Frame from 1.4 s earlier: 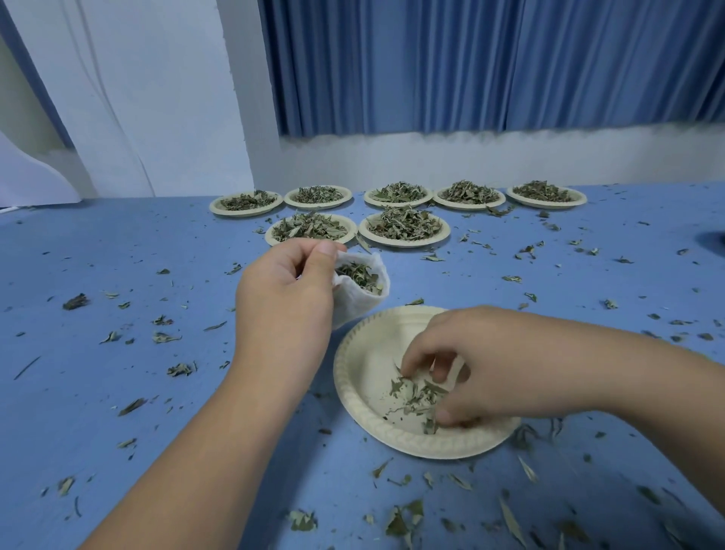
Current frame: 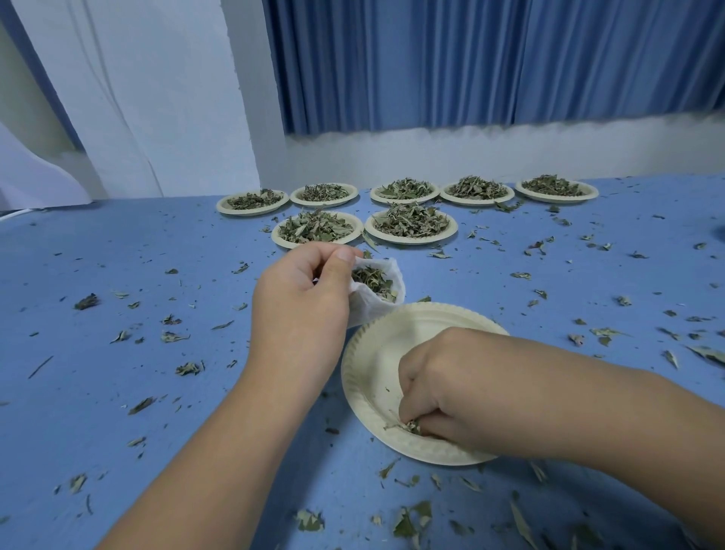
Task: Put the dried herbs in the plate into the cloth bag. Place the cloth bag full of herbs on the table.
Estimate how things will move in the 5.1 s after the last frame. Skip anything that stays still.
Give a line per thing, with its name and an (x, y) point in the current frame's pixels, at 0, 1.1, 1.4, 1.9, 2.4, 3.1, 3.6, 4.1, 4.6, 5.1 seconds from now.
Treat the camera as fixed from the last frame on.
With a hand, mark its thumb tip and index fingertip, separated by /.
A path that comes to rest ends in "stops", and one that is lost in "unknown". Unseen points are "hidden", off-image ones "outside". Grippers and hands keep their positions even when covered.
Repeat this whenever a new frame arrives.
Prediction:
white cloth drawstring bag: (373, 293) (369, 280) (358, 281) (388, 278) (394, 260) (425, 256) hidden outside outside outside
pinch of dried herbs: (416, 426) (383, 277) (375, 280) hidden hidden hidden hidden hidden hidden hidden
left hand: (341, 245)/(366, 261) (371, 250)/(398, 260) (363, 247)/(389, 251) (391, 247)/(420, 262) (376, 241)/(415, 255) (395, 243)/(426, 256) (479, 170)/(502, 150) outside outside outside
right hand: (402, 402)/(395, 418) (380, 280)/(385, 275) (380, 278)/(356, 275) (398, 300)/(381, 296) (387, 296)/(380, 287) (395, 294)/(383, 284) (519, 229)/(451, 218) outside outside outside

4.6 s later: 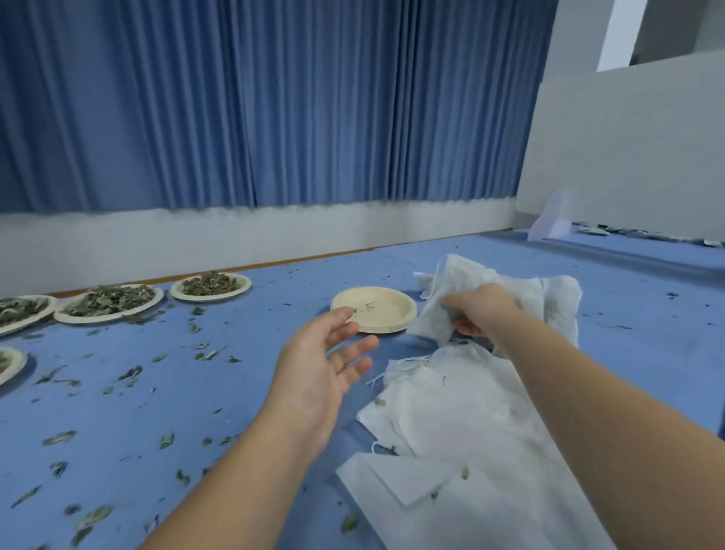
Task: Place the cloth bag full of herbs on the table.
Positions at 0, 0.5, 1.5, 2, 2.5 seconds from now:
white cloth drawstring bag: (451, 297) (437, 303) (359, 375) hidden hidden
beige paper plate: outside outside outside (344, 296) (370, 304)
left hand: (345, 312)/(358, 310) (224, 332)/(241, 329) outside (111, 414)/(128, 399) (107, 417)/(122, 403)
right hand: (444, 304)/(450, 309) (394, 315)/(393, 319) (9, 531)/(14, 531) (380, 310)/(379, 304) (394, 313)/(399, 312)

